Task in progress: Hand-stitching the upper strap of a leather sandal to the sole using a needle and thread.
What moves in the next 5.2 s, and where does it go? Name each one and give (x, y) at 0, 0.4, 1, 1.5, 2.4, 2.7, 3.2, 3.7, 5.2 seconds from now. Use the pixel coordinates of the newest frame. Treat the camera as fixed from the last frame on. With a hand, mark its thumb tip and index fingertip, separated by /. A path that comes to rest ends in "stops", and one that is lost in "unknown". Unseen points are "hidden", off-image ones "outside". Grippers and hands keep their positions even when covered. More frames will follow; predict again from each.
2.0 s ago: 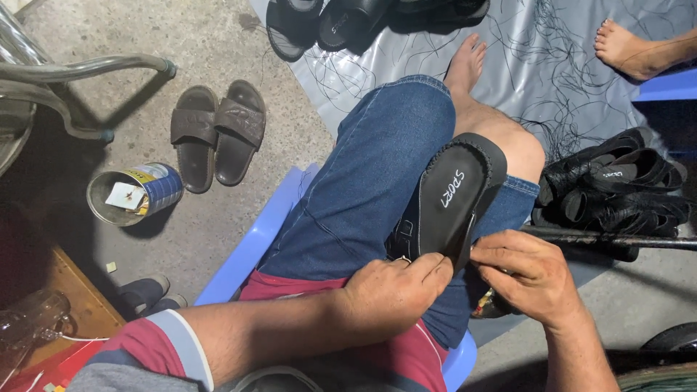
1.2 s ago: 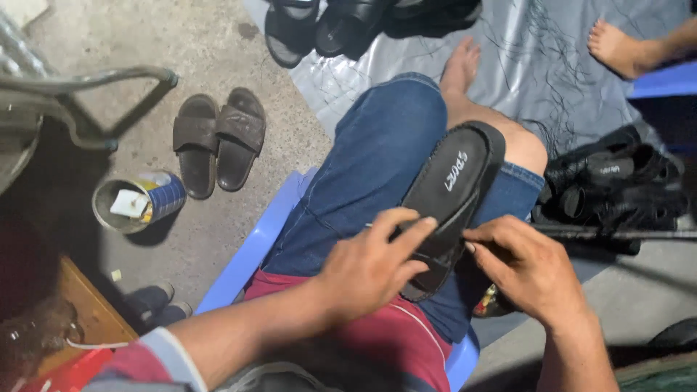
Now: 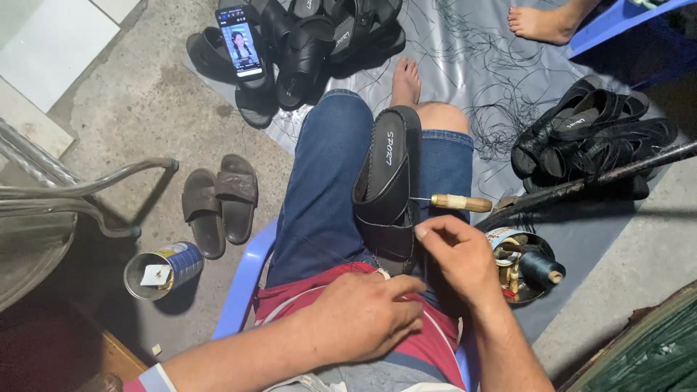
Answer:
black stitching thread: hidden hidden (370, 264) (374, 266) (389, 225) (368, 265) hidden hidden (381, 176)
left hand: (423, 318)/(412, 305) (381, 208)/(379, 171) (389, 216)/(381, 219) (390, 193)/(369, 206) (389, 186)/(379, 209) (388, 198)/(373, 219) (360, 176)/(357, 165) (194, 91)/(188, 126) (376, 171)/(382, 177)
right hand: (420, 234)/(416, 232) (408, 238)/(399, 224) (409, 253)/(388, 219) (440, 245)/(421, 226) (406, 236)/(409, 234) (398, 221)/(398, 220) (417, 228)/(411, 226) (427, 241)/(421, 235) (418, 220)/(407, 200)

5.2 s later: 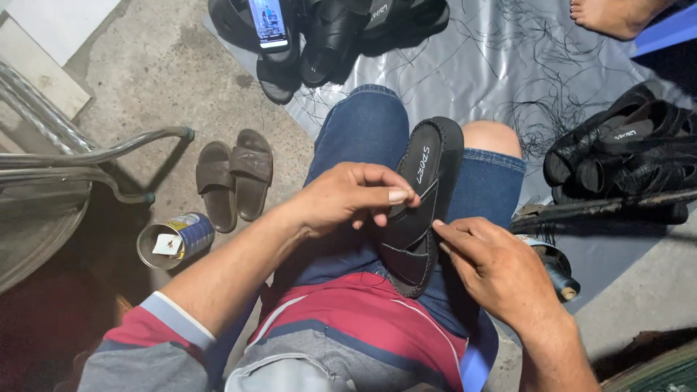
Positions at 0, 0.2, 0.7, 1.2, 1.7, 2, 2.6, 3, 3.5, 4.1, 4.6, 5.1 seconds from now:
black stitching thread: (412, 203) (400, 195) (365, 194) (378, 229) (400, 203) (402, 208) (375, 280) (375, 285) (448, 235) (462, 253) stops
left hand: (407, 198)/(412, 203) (404, 194)/(413, 188) (340, 187)/(350, 188) (370, 232)/(370, 236) (401, 200)/(410, 198) (399, 205)/(391, 184) (398, 222)/(402, 210) (396, 223)/(402, 215) (397, 219)/(407, 213) (436, 259)/(416, 186) (421, 240)/(398, 221) (414, 233)/(399, 240)
right hand: (444, 250)/(435, 226) (442, 249)/(434, 226) (446, 252)/(433, 229) (447, 264)/(436, 239) (447, 257)/(435, 233) (443, 255)/(432, 229) (450, 251)/(437, 225) (444, 254)/(435, 230) (499, 274)/(464, 234) (476, 276)/(492, 205) (470, 253)/(465, 257) (471, 257)/(467, 273)

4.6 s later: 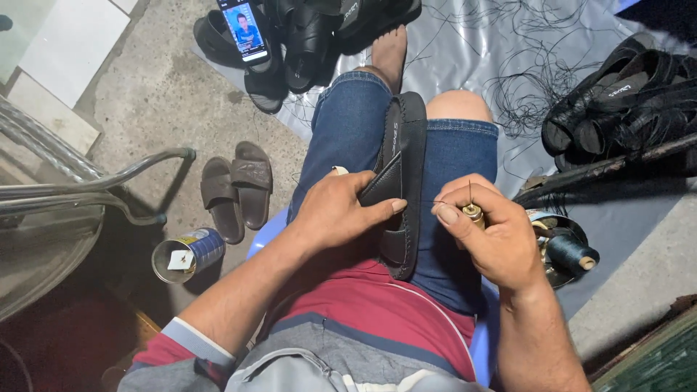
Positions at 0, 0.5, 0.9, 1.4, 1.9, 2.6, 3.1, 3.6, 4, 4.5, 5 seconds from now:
wooden-handled stitching awl: (473, 215) (474, 215) (455, 228) (394, 239) (418, 230) (453, 217) (446, 203) (458, 208) (456, 207) (466, 210) (465, 214)
black stitching thread: (433, 203) (435, 206) (408, 219) hidden hidden (426, 208) (416, 192) (423, 198) stops
left hand: (396, 205)/(376, 193) (387, 199)/(377, 210) (386, 195)/(383, 196) (383, 195)/(374, 202) (382, 196)/(375, 209) (368, 189)/(375, 194) (351, 199)/(366, 193) (263, 189)/(266, 182) (294, 190)/(333, 151) (368, 197)/(390, 200) (318, 183)/(321, 180)
right hand: (440, 208)/(438, 214) (441, 211)/(441, 228) (422, 225)/(416, 230) (396, 244)/(371, 235) (517, 186)/(538, 211) (429, 218)/(429, 205) (422, 195)/(422, 193) (434, 199)/(434, 197) (432, 203)/(432, 197) (437, 205)/(437, 203) (438, 206)/(439, 203)

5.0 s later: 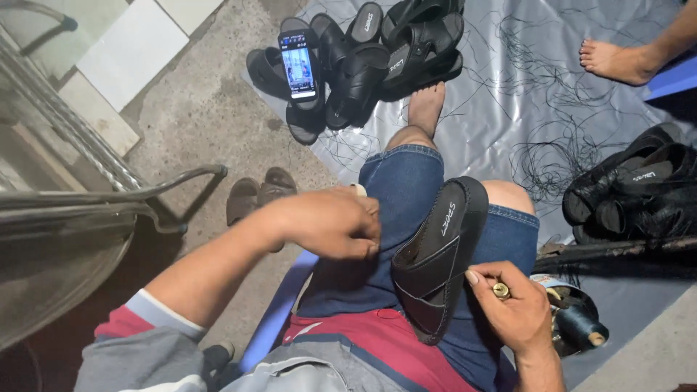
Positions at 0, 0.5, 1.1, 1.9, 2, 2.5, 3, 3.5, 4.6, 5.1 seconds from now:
black leather SPORT sandal: (440, 259) (440, 259) (440, 255) (438, 268) (439, 263) (576, 112) (476, 145) (627, 220) (543, 212) (554, 207)
wooden-handled stitching awl: (500, 291) (503, 290) (509, 300) (497, 200) (487, 191) (602, 251) (519, 344) outside outside (547, 383)
left hand: (367, 245)/(367, 238) (427, 214)/(434, 226) (435, 265)/(435, 250) (357, 219)/(367, 217) (339, 221)/(350, 230) (301, 243)/(300, 224) (419, 264)/(382, 154) (526, 379)/(580, 315) outside/(434, 381) (478, 391)/(480, 288)
right hand: (473, 277)/(474, 274) (473, 276)/(474, 272) (479, 278)/(474, 273) (469, 192)/(495, 164) (457, 201)/(478, 162) (586, 205)/(590, 209) (462, 302)/(481, 307) outside/(538, 367) (456, 375)/(495, 373) (476, 348)/(500, 351)

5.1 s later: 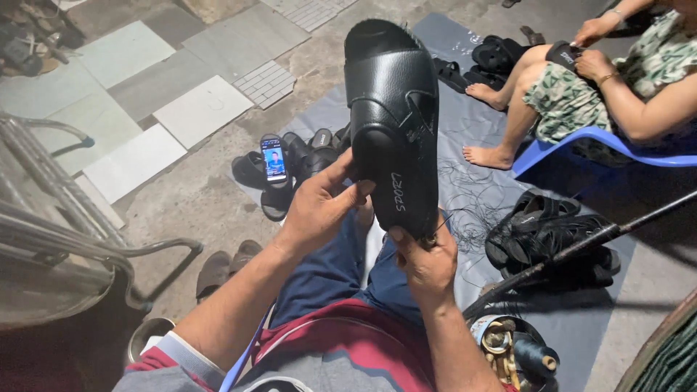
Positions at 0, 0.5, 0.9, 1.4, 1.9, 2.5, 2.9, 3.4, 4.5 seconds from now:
black leather SPORT sandal: (394, 128) (414, 140) (438, 203) (428, 223) (430, 223) (409, 243) (374, 234) (367, 240) (370, 234)
wooden-handled stitching awl: (430, 241) (433, 268) (435, 285) (437, 301) (433, 308) (444, 205) (412, 236) (405, 258) hidden
left hand: (371, 184)/(362, 139) (383, 203)/(373, 157) (398, 237)/(406, 199) (405, 231)/(413, 213) (407, 230)/(415, 209) (391, 266)/(397, 253) (366, 241)/(369, 243) (358, 235)/(362, 236) (356, 241)/(363, 230)
right hand: (389, 229)/(403, 230) (394, 235)/(400, 245) (418, 284)/(428, 274) (419, 290)/(424, 283) (425, 290)/(428, 282) (421, 213)/(417, 210) (387, 228)/(390, 221) (381, 258)/(386, 246) unknown

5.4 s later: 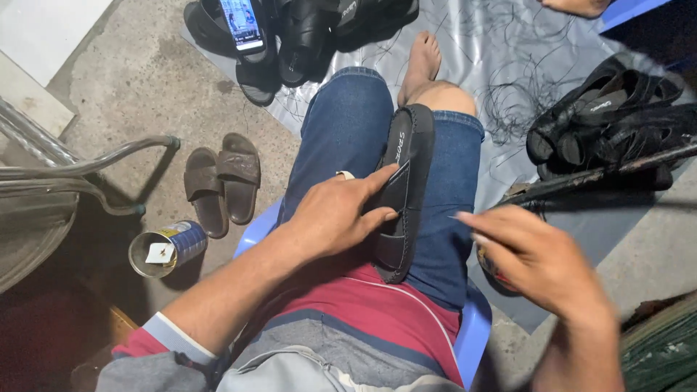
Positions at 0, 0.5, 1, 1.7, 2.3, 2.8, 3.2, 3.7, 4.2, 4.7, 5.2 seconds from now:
wooden-handled stitching awl: (479, 234) (425, 213) (421, 212) (409, 213) (409, 211) hidden hidden hidden hidden (454, 219) (433, 211)
black stitching thread: hidden hidden hidden hidden hidden hidden hidden hidden (428, 202) (414, 206) (404, 207)
left hand: (393, 215)/(396, 165) (390, 212)/(396, 163) (392, 216)/(399, 165) (399, 221)/(409, 171) (373, 219)/(382, 180) (345, 196)/(346, 200) (378, 180)/(386, 170) (370, 197)/(379, 187) (384, 191)/(395, 170) (398, 197)/(400, 197) (386, 231)/(389, 224)
right hand: (493, 234)/(475, 212) (437, 228)/(412, 205) (429, 226)/(408, 204) (416, 230)/(409, 205) (404, 218)/(408, 186) (408, 223)/(396, 180) (412, 223)/(401, 180) (416, 224)/(415, 205) (494, 232)/(461, 187) (423, 237)/(424, 175) (425, 215)/(426, 209)

